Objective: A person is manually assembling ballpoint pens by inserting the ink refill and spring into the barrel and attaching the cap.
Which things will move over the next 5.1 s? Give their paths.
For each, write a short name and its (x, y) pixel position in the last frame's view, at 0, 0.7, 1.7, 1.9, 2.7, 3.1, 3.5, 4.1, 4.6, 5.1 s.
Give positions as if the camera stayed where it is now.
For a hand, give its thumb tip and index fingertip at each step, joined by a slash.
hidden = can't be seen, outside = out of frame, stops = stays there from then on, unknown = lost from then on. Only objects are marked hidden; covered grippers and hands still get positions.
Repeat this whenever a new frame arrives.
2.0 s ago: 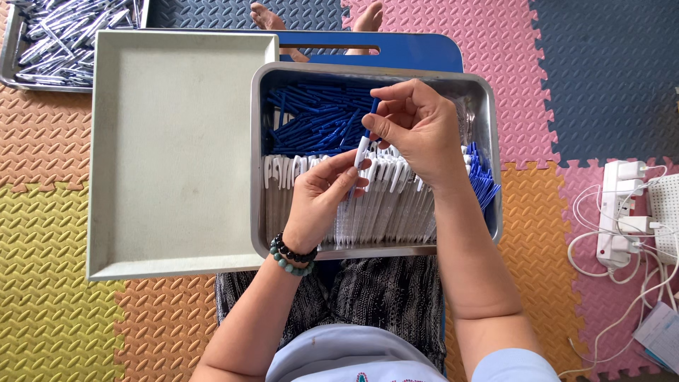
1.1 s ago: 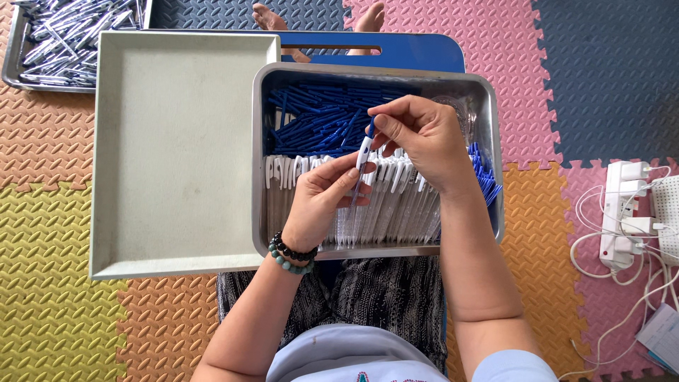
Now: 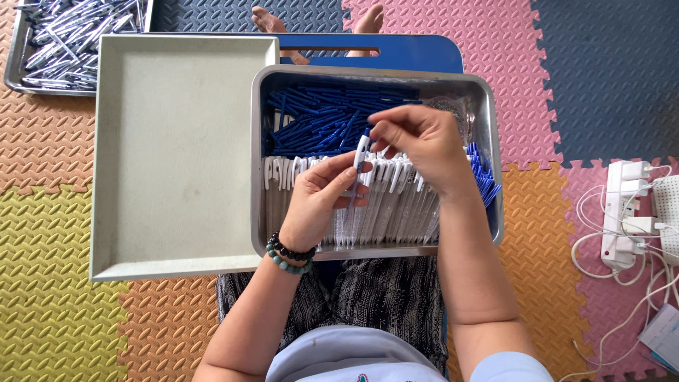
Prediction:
clear pen with white clip: (355, 174) (226, 180) (241, 168) stops
blue ink refill: hidden hidden hidden hidden hidden hidden hidden (478, 125) (431, 123) (397, 138)
small metal spring: hidden hidden hidden (395, 125) (378, 142) hidden hidden hidden hidden hidden
left hand: (355, 171)/(360, 152) (230, 166)/(212, 146) (364, 184)/(366, 162) (370, 172)/(371, 157) (369, 170)/(370, 158) (367, 171)/(368, 159) (366, 172)/(367, 160) (371, 180)/(374, 166) (373, 183)/(378, 169) (377, 180)/(380, 166)
right hand: (374, 124)/(373, 119) (462, 140)/(464, 132) (408, 112)/(403, 103) (395, 120)/(409, 100) (382, 143)/(384, 140) (492, 154)/(493, 155) (471, 185)/(478, 185) (514, 108)/(519, 106) (461, 94)/(463, 96) (399, 124)/(412, 114)

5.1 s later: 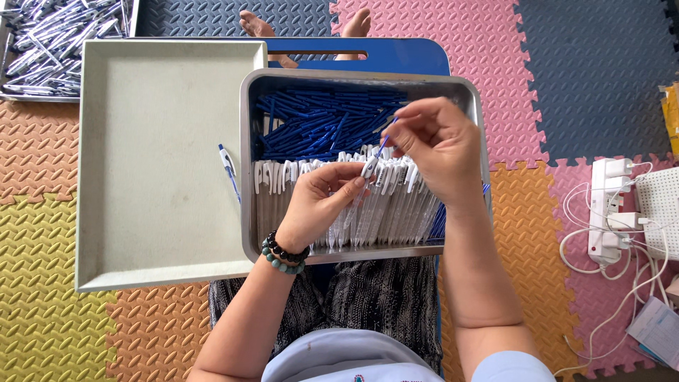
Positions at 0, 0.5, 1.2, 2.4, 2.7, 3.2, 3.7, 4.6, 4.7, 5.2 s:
blue pen plunger: hidden hidden (382, 132) (374, 135) (372, 137) (372, 137) (373, 142) (370, 142) (370, 144) hidden
left hand: (367, 182)/(370, 168) (353, 172)/(356, 158) (350, 168)/(353, 153) (360, 179)/(358, 161) stops
right hand: (387, 126)/(399, 116) (395, 135)/(396, 131) (393, 141)/(390, 135) (374, 122)/(380, 109) (371, 126)/(369, 116) (370, 126)/(368, 117) (371, 127)/(376, 117) (369, 133)/(371, 128) (370, 135)/(371, 131) (362, 145)/(369, 144)

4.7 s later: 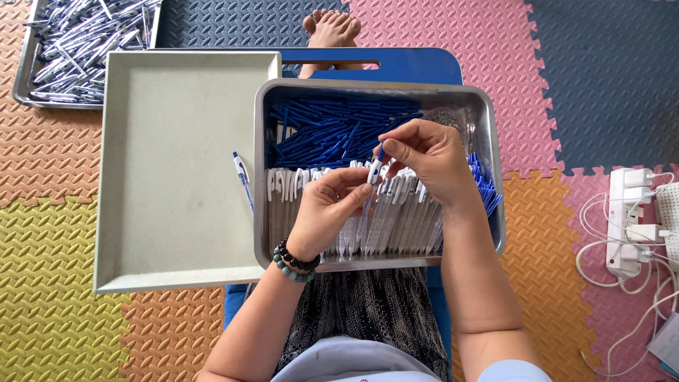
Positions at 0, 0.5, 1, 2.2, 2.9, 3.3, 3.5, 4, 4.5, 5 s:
clear pen with white clip: (369, 191) (367, 192) (366, 188) (218, 218) stops
pale green plastic tray: (189, 170) (189, 170) (189, 170) (191, 164) (192, 207) (196, 221) (198, 226) (206, 237) (192, 237) (192, 237)
steel tray of pen parts: (378, 174) (378, 174) (378, 174) (379, 168) (382, 210) (383, 229) (384, 232) (387, 237) (392, 259) (392, 259)
left hand: (368, 186)/(369, 172) (369, 184)/(369, 172) (369, 182)/(368, 168) (212, 255)/(215, 257) (214, 301)/(214, 300) (212, 316)/(213, 316) (211, 320)/(216, 317) (216, 325)/(218, 324) (320, 337)/(319, 334) (366, 240)/(354, 223)
right hand: (381, 143)/(383, 139) (374, 153)/(380, 153) (375, 149)/(377, 150) (506, 181)/(490, 194) (514, 227)/(496, 233) (518, 248)/(497, 252) (520, 253)/(498, 265) (515, 254)/(495, 260) (425, 213)/(429, 213) (409, 200)/(405, 199)

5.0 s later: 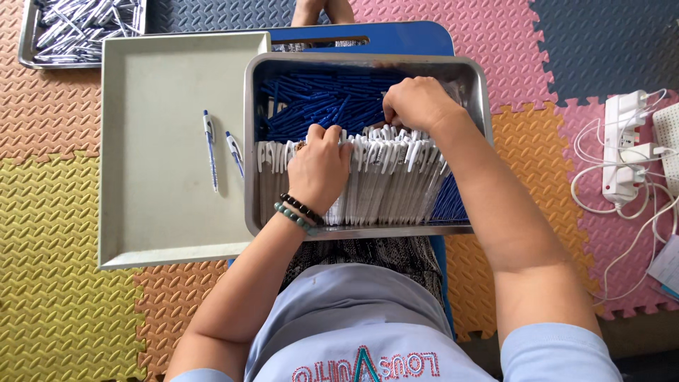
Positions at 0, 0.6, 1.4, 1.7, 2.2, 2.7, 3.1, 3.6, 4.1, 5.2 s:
clear pen with white clip: hidden (348, 138) (355, 140) (355, 139) (355, 137) (346, 123) (349, 124) (346, 120) (349, 118) (366, 136)
small metal spring: hidden (387, 98) (386, 101) (373, 131) (363, 136) (352, 118) (358, 118) (360, 120) (370, 120) (384, 89)
left hand: (350, 148)/(338, 134) (352, 134)/(351, 109) (359, 144)/(355, 119) (360, 140)/(355, 117) (360, 140)/(350, 117) (351, 125)/(341, 103) (354, 126)/(343, 103) (352, 123)/(341, 102) (354, 121)/(343, 102) (372, 144)/(367, 122)
right hand: (395, 123)/(391, 122) (393, 111)/(390, 99) (383, 107)/(389, 98) (372, 133)/(382, 118) (358, 147)/(369, 132) (350, 121)/(355, 113) (363, 122)/(362, 112) (365, 117)/(364, 111) (370, 115)/(374, 113) (387, 89)/(400, 79)

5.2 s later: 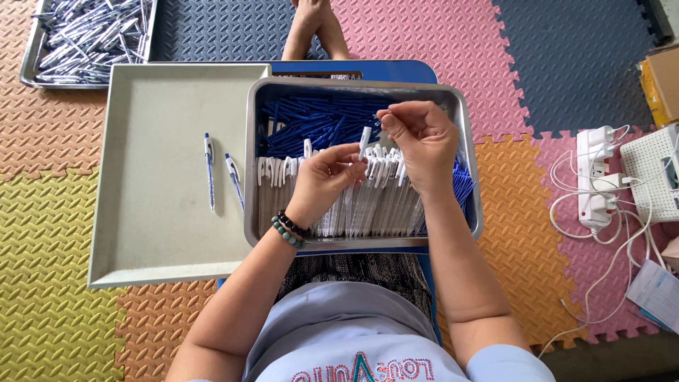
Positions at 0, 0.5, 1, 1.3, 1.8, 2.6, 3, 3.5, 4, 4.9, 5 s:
clear pen with white clip: (360, 159) (363, 162) (352, 161) (352, 162) (354, 163) (360, 170) (356, 164) (343, 153) (344, 156) (357, 163) (359, 163)
blue ink refill: hidden hidden hidden hidden (465, 165) (392, 108) (360, 125) hidden hidden hidden hidden
left hand: (365, 166)/(360, 146) (367, 170)/(365, 149) (359, 163)/(356, 145) (357, 162)/(355, 145) (361, 163)/(358, 146) (367, 175)/(366, 155) (365, 169)/(360, 145) (347, 152)/(344, 133) (349, 155)/(347, 136) (362, 169)/(360, 150) (364, 169)/(361, 151)
right hand: (380, 117)/(391, 108) (372, 126)/(375, 121) (465, 169)/(469, 172) (453, 183)/(458, 183) (463, 164)/(472, 148) (397, 92)/(414, 76) (360, 122)/(363, 115) (371, 143)/(369, 139) (370, 139)/(371, 130) (359, 109)/(375, 95) (362, 105)/(373, 95)

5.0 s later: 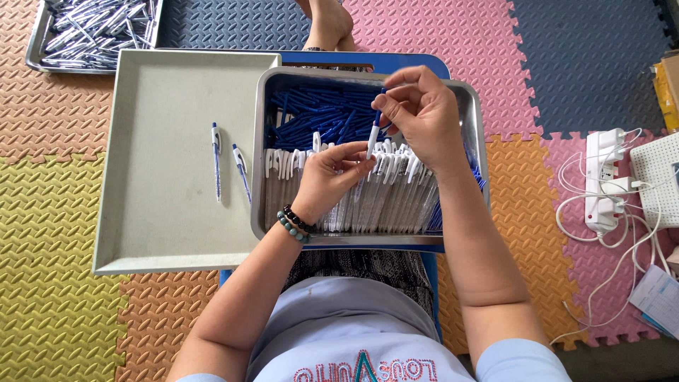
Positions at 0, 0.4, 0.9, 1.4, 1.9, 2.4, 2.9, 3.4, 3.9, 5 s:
right hand: (375, 98)/(387, 89) (378, 97)/(379, 91) (381, 96)/(387, 94) (383, 97)/(385, 94) (380, 104)/(380, 97) (382, 103)/(382, 107) (372, 113)/(378, 117) (372, 116)/(381, 121) (370, 115)/(380, 120) (369, 118)/(387, 127)

